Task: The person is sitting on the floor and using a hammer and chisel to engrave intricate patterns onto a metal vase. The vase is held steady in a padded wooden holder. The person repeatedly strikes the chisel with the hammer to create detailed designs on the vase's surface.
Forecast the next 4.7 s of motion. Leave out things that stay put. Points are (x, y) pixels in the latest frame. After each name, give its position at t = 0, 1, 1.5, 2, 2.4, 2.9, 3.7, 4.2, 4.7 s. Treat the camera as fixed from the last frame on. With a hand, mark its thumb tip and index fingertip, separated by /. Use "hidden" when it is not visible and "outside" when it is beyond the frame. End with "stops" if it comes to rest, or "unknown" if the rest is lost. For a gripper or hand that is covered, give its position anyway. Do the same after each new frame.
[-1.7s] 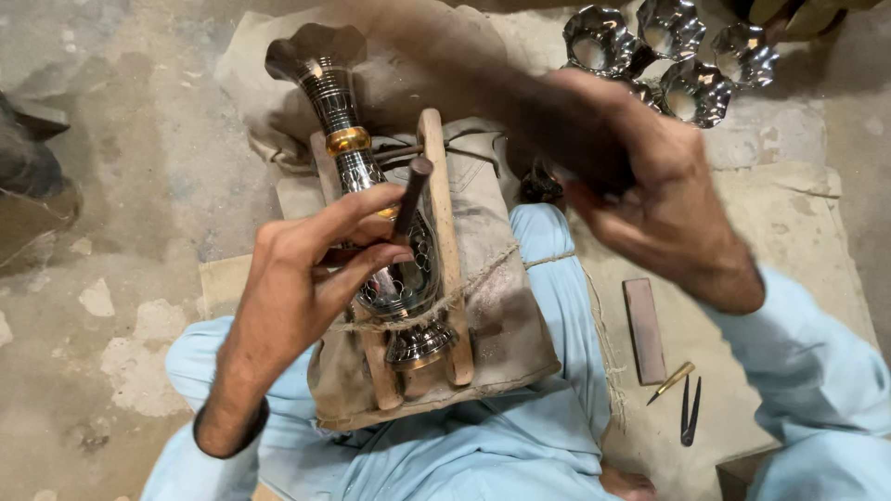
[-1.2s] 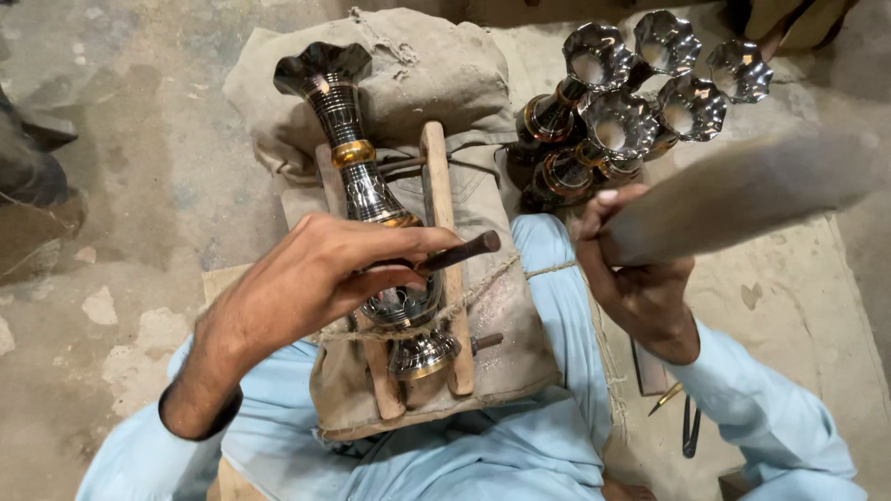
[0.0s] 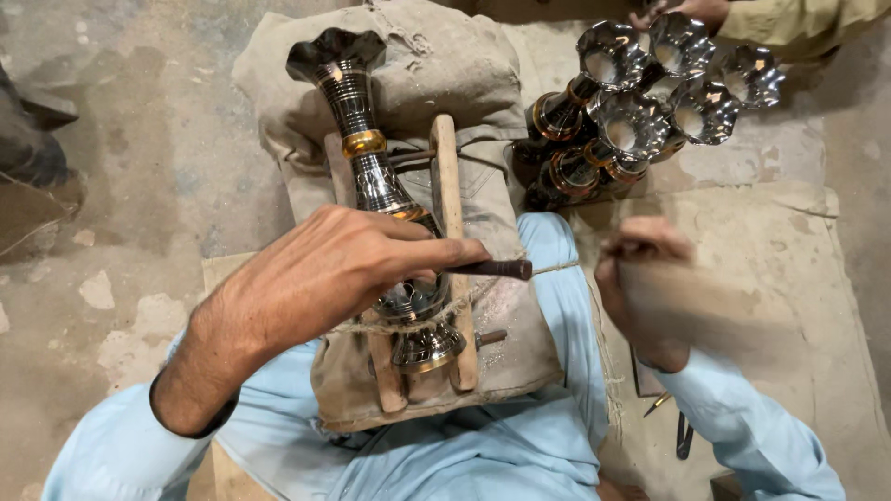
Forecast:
dark metal chisel: (476, 267) (414, 207) (393, 213) (393, 227) (381, 233) (361, 213) (375, 215) (407, 220) (445, 228)
wooden stick mallet: (696, 306) (504, 152) (466, 130) (458, 130) (434, 118) (500, 169) (359, 117) (449, 132) (540, 195)
left hand: (412, 269)/(475, 242) (394, 252)/(395, 191) (391, 254)/(377, 194) (399, 259)/(377, 208) (395, 258)/(367, 211) (392, 244)/(349, 203) (402, 251)/(364, 206) (418, 262)/(395, 205) (426, 267)/(435, 210)
right hand: (609, 249)/(649, 220) (627, 190)/(584, 125) (589, 177)/(523, 101) (569, 183)/(519, 98) (569, 140)/(513, 63) (604, 180)/(534, 124) (518, 132)/(449, 43) (588, 163)/(543, 87) (635, 247)/(605, 173)

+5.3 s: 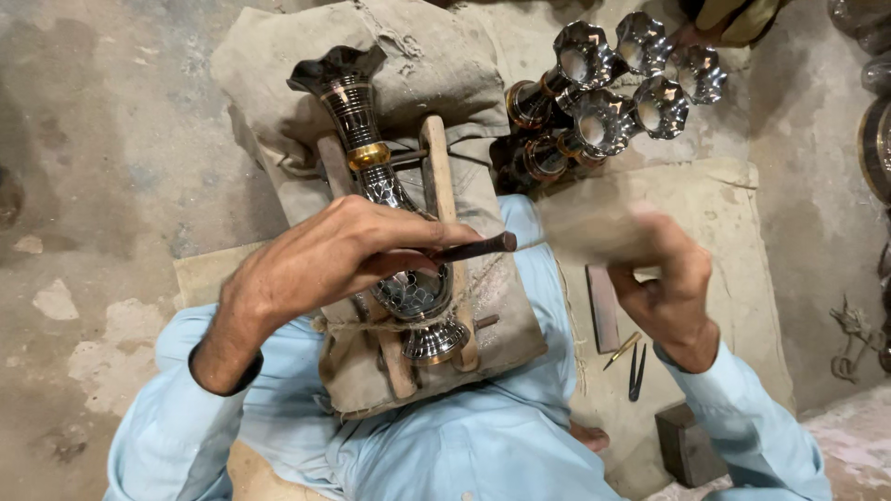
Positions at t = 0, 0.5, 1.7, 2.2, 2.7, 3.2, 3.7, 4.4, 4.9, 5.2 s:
dark metal chisel: (469, 249) (461, 259) (418, 201) (396, 210) (384, 215) (356, 196) (356, 188) (384, 189) (412, 183) (430, 187)
wooden stick mallet: (601, 234) (572, 248) (562, 87) (550, 40) (522, 43) (482, 74) (367, 48) (416, 100) (475, 110) (506, 113)
left hand: (413, 274)/(475, 232) (423, 275)/(482, 238) (414, 246)/(398, 187) (406, 245)/(375, 194) (404, 244)/(369, 203) (390, 229)/(344, 187) (390, 227)/(349, 183) (401, 227)/(369, 179) (416, 234)/(397, 172) (427, 241)/(417, 175)
right hand: (613, 249)/(628, 211) (625, 243)/(618, 210) (610, 155)/(556, 86) (586, 114)/(552, 26) (579, 93)/(499, 2) (653, 93)/(552, 0) (542, 52)/outside (562, 73)/(480, 10) (616, 117)/(534, 51) (625, 133)/(576, 66)

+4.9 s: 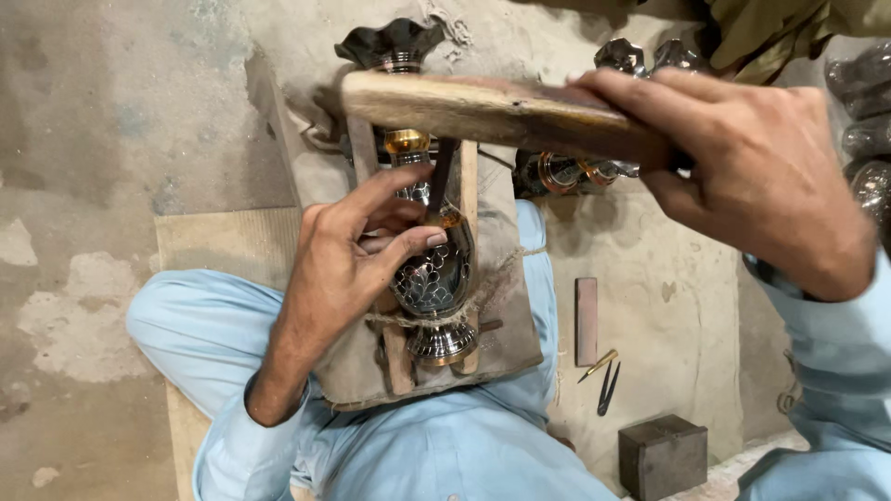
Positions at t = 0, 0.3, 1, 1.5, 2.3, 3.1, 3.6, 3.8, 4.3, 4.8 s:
dark metal chisel: (440, 181) (459, 189) (501, 239) (508, 272) (459, 190) (430, 180) (409, 179) (401, 181) (382, 188) (362, 181)
wooden stick mallet: (515, 117) (542, 126) (608, 185) (630, 265) (686, 83) (622, 78) (582, 35) (599, 13) (566, 3) (507, 67)
left hand: (436, 235)/(425, 167) (447, 244)/(447, 174) (455, 258)/(502, 226) (449, 268)/(508, 249) (439, 239)/(448, 175) (432, 237)/(419, 168) (424, 227)/(396, 163) (420, 228)/(390, 169) (410, 228)/(373, 175) (400, 213)/(357, 169)
right hand: (652, 153)/(593, 71) (652, 168)/(627, 96) (649, 255)/(667, 191) (670, 251)/(688, 221) (677, 165)/(701, 73) (677, 141)/(630, 34) (634, 101)/(606, 61) (628, 68)/outside (607, 63)/outside (651, 74)/(556, 2)

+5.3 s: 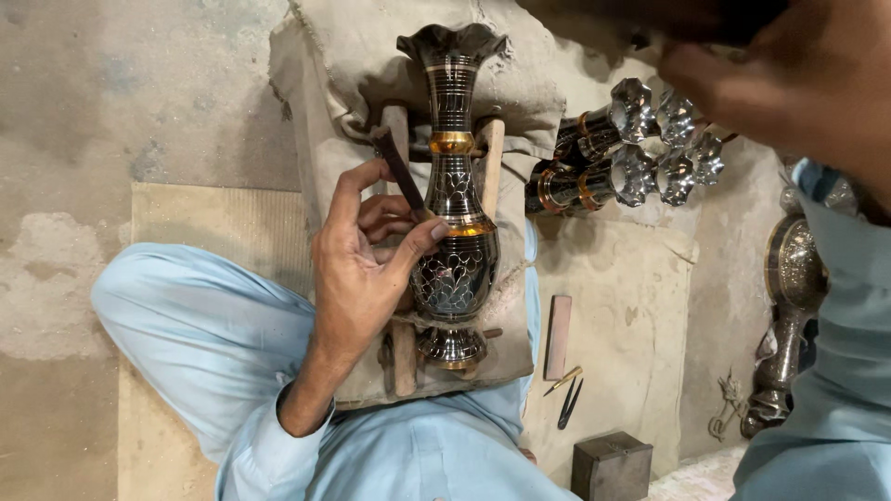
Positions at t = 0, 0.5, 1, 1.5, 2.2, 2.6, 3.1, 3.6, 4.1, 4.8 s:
dark metal chisel: (404, 178) (421, 179) (458, 180) (442, 176) (517, 228) (526, 266) (536, 277) (510, 222) (489, 207) (414, 187)
wooden stick mallet: (654, 17) (579, 40) (673, 68) (684, 82) (654, 160) (704, 276) (744, 307) (714, 197) (625, 150) (665, 41)
left hand: (438, 223)/(392, 165) (449, 229)/(415, 168) (459, 234)/(448, 161) (454, 234)/(431, 163) (475, 257)/(513, 209) (477, 272)/(535, 255) (462, 256)/(536, 256) (472, 258)/(507, 207) (467, 246)/(482, 185) (443, 230)/(406, 176)
right hand: (679, 59)/(676, 47) (668, 85)/(648, 23) (746, 135)/(740, 42) (703, 144)/(675, 44) (745, 212)/(766, 139) (699, 258)/(745, 227) (694, 229)/(702, 230) (724, 237)/(763, 176) (725, 212)/(772, 133) (680, 83)/(646, 42)

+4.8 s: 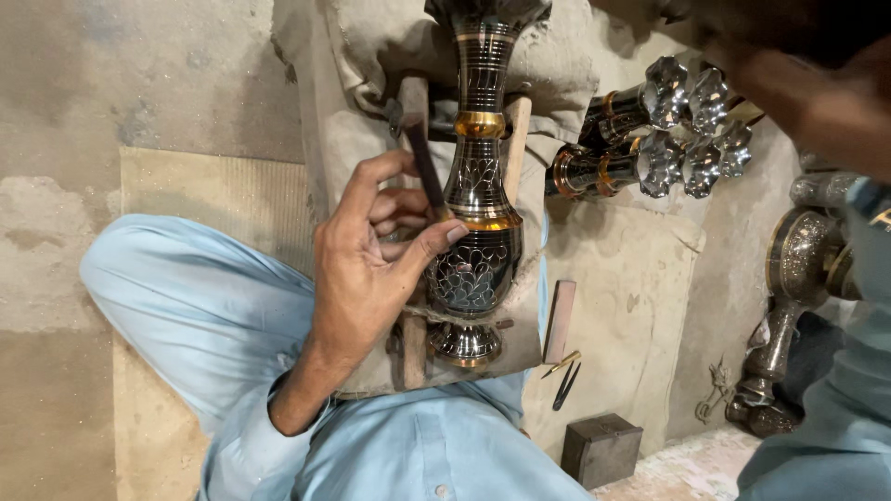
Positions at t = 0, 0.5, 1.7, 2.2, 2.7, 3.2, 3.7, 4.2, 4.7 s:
dark metal chisel: (427, 173) (339, 169) (321, 193) (343, 163) (361, 137) (352, 134) (422, 124) (447, 130) (410, 120)
wooden stick mallet: (724, 21) (668, 44) (699, 228) (635, 192) (543, 24) outside outside (603, 33) outside
left hand: (456, 222)/(419, 160) (389, 205)/(329, 148) (365, 233)/(298, 150) (382, 206)/(341, 146) (406, 184)/(362, 134) (405, 177)/(358, 127) (429, 185)/(411, 102) (446, 189)/(438, 113) (434, 184)/(399, 105)
right hand: (734, 71)/(701, 20) (766, 141)/(790, 24) (593, 286)/(610, 271) (584, 272)/(607, 232) (635, 129)/(643, 3) outside outside (754, 65)/outside (771, 1)/outside

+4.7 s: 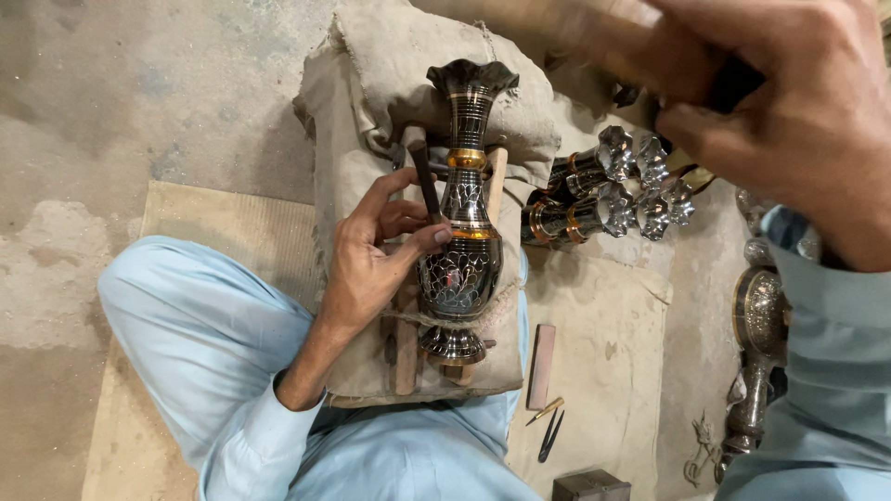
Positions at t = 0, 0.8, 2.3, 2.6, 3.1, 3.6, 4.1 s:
dark metal chisel: (427, 188) (358, 186) (535, 221) (536, 226) (532, 212) (537, 200) (548, 234)
wooden stick mallet: (613, 42) (787, 285) (588, 242) (569, 225) (591, 193) (596, 168) (531, 258)
left hand: (446, 235)/(419, 177) (383, 217)/(354, 172) (511, 248)/(541, 208) (515, 253)/(545, 214) (511, 241)/(537, 198) (520, 242)/(536, 191) (527, 262)/(550, 220)
right hand: (663, 106)/(626, 9) (662, 318)/(682, 305) (548, 288)/(558, 290) (545, 277)/(561, 251) (560, 262)/(575, 230) (579, 244)/(586, 213) (544, 311)/(550, 282)

